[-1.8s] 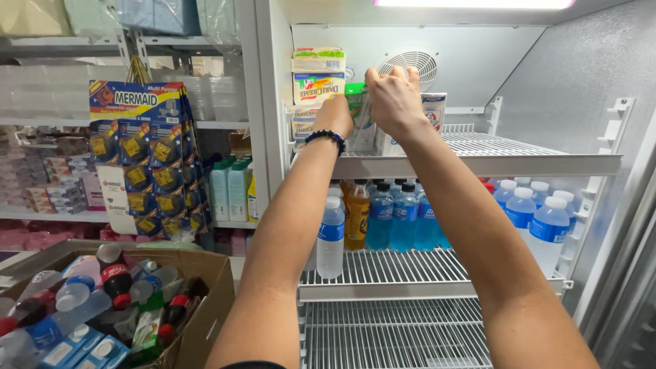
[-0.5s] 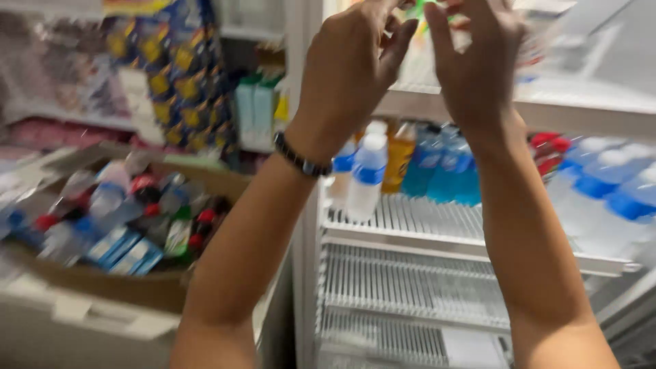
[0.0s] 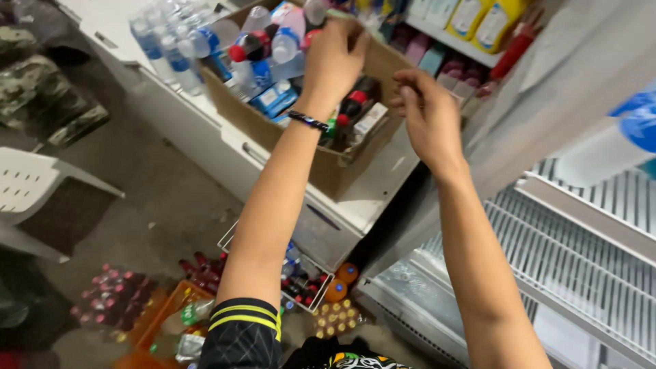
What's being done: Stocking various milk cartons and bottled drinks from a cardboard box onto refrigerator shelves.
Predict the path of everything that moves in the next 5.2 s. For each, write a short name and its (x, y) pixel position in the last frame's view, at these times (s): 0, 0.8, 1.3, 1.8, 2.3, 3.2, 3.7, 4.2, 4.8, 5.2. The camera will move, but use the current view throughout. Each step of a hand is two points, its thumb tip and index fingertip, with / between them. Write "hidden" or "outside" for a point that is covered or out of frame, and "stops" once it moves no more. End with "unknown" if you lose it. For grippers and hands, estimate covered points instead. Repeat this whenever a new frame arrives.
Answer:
green and white milk carton: (336, 98) (336, 98) (336, 98) (350, 93) (427, 157) outside outside outside outside outside
left hand: (367, 33)/(363, 31) (334, 112)/(329, 112) (345, 120)/(328, 94) (336, 72)/(333, 85) (410, 174)/(412, 144) outside outside outside outside outside
right hand: (407, 88)/(398, 78) (324, 158)/(325, 150) (331, 148)/(335, 135) (341, 112)/(361, 79) (458, 176)/(457, 146) unknown

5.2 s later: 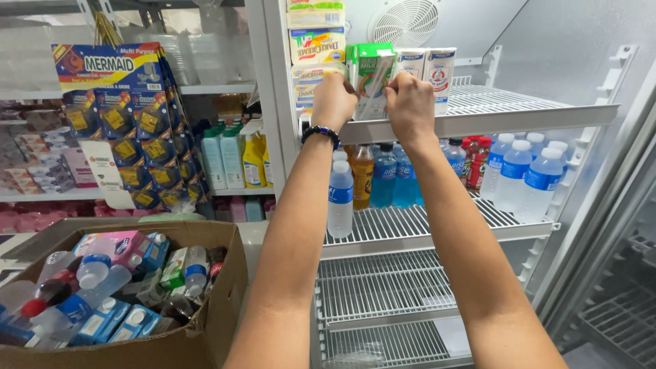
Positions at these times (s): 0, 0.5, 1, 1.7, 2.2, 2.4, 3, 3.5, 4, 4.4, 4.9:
green and white milk carton: (174, 269) (174, 269) (174, 269) (174, 269) (174, 269) (160, 286) (156, 281) (161, 285) (167, 282) (166, 279) (168, 239)
left hand: (353, 94)/(352, 93) (357, 98)/(354, 95) (352, 91)/(350, 88) (132, 252)/(132, 265) (142, 267)/(140, 271) (144, 275)/(144, 278) (142, 280)/(142, 296) (143, 273)/(139, 294) (130, 270)/(142, 282) (156, 274)/(156, 276) (141, 246)/(137, 234)
right hand: (385, 86)/(390, 88) (385, 86)/(386, 79) (381, 91)/(379, 87) (207, 283)/(202, 280) (160, 270)/(151, 268) (151, 274)/(144, 271) (161, 283)/(160, 278) (167, 285)/(163, 278) (163, 276)/(174, 274) (155, 272)/(167, 278) (167, 250)/(175, 232)

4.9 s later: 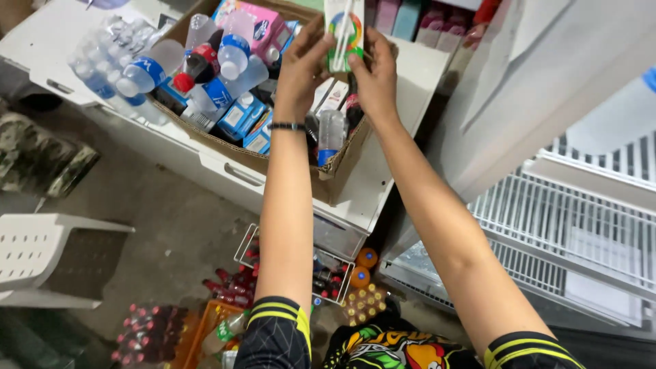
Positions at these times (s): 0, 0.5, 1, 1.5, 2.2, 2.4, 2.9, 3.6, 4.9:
green and white milk carton: (344, 33) (411, 93) outside hidden hidden hidden outside outside outside
left hand: (329, 40)/(322, 16) (376, 125)/(390, 74) outside unknown
right hand: (351, 53)/(366, 27) (423, 167)/(435, 111) outside unknown

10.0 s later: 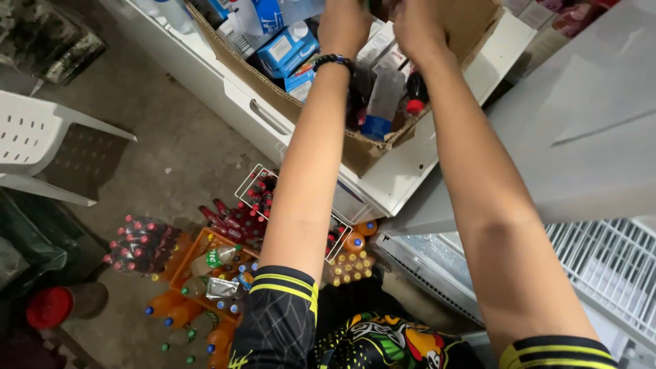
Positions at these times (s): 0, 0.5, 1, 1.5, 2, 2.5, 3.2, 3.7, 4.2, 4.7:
blue low fat milk carton: (302, 80) (302, 80) (302, 80) (302, 80) (302, 80) (302, 80) (302, 80) (318, 56) (326, 44) (323, 36)
left hand: (361, 3)/(356, 2) (351, 34)/(350, 30) (348, 30)/(345, 26) (339, 32)/(337, 30) (341, 43)/(342, 42) (344, 42)/(342, 35) outside (327, 65)/(316, 6) (329, 71)/(307, 19) (334, 70)/(305, 30)
right hand: (403, 2)/(398, 1) (394, 63)/(376, 55) (383, 55)/(369, 48) (348, 42)/(336, 18) (369, 42)/(352, 26) (366, 23)/(357, 8) (349, 73)/(347, 70) (334, 56)/(310, 36) (354, 54)/(335, 17) (343, 22)/(332, 2)

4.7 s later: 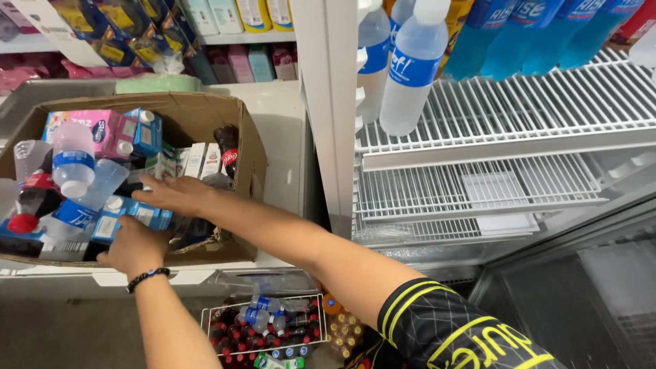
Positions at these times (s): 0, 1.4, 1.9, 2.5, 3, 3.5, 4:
blue low fat milk carton: (150, 216) (161, 195) (158, 199) (158, 190) (161, 169) (186, 226) (360, 237)
left hand: (175, 232)/(131, 225) (157, 228)/(113, 218) (154, 226)/(109, 212) (153, 216)/(107, 207) (146, 221)/(83, 199) (209, 317)/(159, 268) (370, 303)/(322, 260)
right hand: (156, 199)/(137, 195) (159, 204)/(118, 197) (165, 207)/(115, 199) (157, 196)/(112, 190) (123, 190)/(125, 165) (200, 347)/(203, 258) (395, 305)/(405, 273)

